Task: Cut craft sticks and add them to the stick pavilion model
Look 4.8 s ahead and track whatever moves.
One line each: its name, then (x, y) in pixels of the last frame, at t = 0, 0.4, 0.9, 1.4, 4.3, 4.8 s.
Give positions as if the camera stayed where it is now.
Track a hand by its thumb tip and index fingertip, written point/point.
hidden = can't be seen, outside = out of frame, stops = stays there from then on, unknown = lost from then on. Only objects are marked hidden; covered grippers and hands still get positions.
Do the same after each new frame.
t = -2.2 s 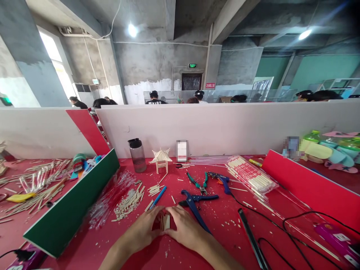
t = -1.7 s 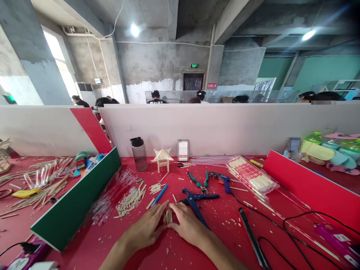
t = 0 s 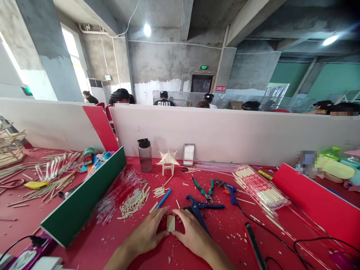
stick pavilion model: (168, 162) (168, 162) (168, 162) (168, 162) (169, 212) (169, 212)
left hand: (168, 232)/(170, 210) (168, 232)/(171, 210) (169, 231)/(171, 211) (156, 189)/(155, 184) (148, 215)/(150, 219) (158, 221)/(165, 221)
right hand: (176, 232)/(171, 212) (175, 232)/(171, 212) (175, 233)/(170, 212) (179, 220)/(175, 208) (177, 232)/(177, 206) (177, 233)/(176, 206)

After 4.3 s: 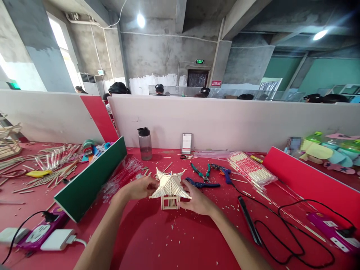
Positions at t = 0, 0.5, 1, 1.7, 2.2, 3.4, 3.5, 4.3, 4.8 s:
left hand: (150, 193)/(153, 197) (160, 199)/(166, 199) (160, 201)/(172, 197) (159, 203)/(170, 200) (156, 203)/(165, 205) (158, 204)/(166, 202) unknown
right hand: (178, 205)/(177, 185) (178, 205)/(176, 185) (178, 206)/(177, 184) (177, 209)/(179, 186) (179, 212)/(175, 203) (179, 208)/(172, 204) (179, 208)/(172, 206) (178, 204)/(171, 202) (179, 205)/(172, 206)

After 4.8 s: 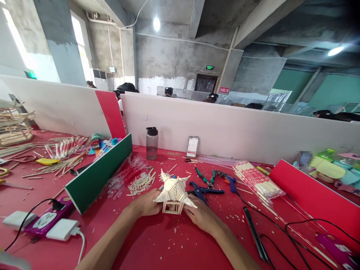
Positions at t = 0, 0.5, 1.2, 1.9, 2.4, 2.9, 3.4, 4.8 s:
stick pavilion model: (174, 194) (174, 194) (176, 194) (174, 194) (175, 194) (174, 194) (185, 186) (186, 187)
left hand: (163, 203)/(171, 207) (162, 204)/(174, 202) (162, 205)/(172, 205) (162, 203)/(170, 205) (162, 204)/(172, 205) (154, 206)/(158, 211) unknown
right hand: (184, 208)/(176, 209) (186, 207)/(177, 208) (184, 206)/(175, 205) (186, 206)/(177, 206) (184, 203)/(175, 199) (183, 200)/(181, 190) (189, 191)/(187, 190) (190, 191)/(190, 190)

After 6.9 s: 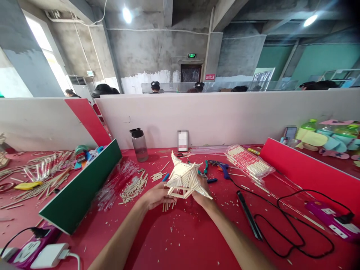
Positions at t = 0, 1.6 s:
left hand: (176, 193)/(177, 191) (179, 186)/(183, 187)

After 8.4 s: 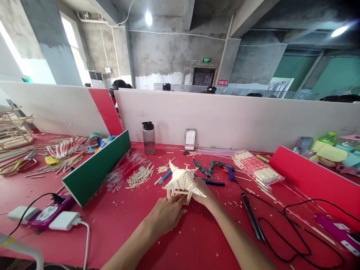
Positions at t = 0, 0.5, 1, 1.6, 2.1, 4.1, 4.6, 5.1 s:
left hand: (185, 210)/(186, 202) (184, 209)/(186, 203) (183, 210)/(181, 197) (179, 209)/(178, 197) (177, 209)/(179, 201) (168, 197)/(176, 199) (166, 196)/(176, 197) (164, 197)/(175, 199)

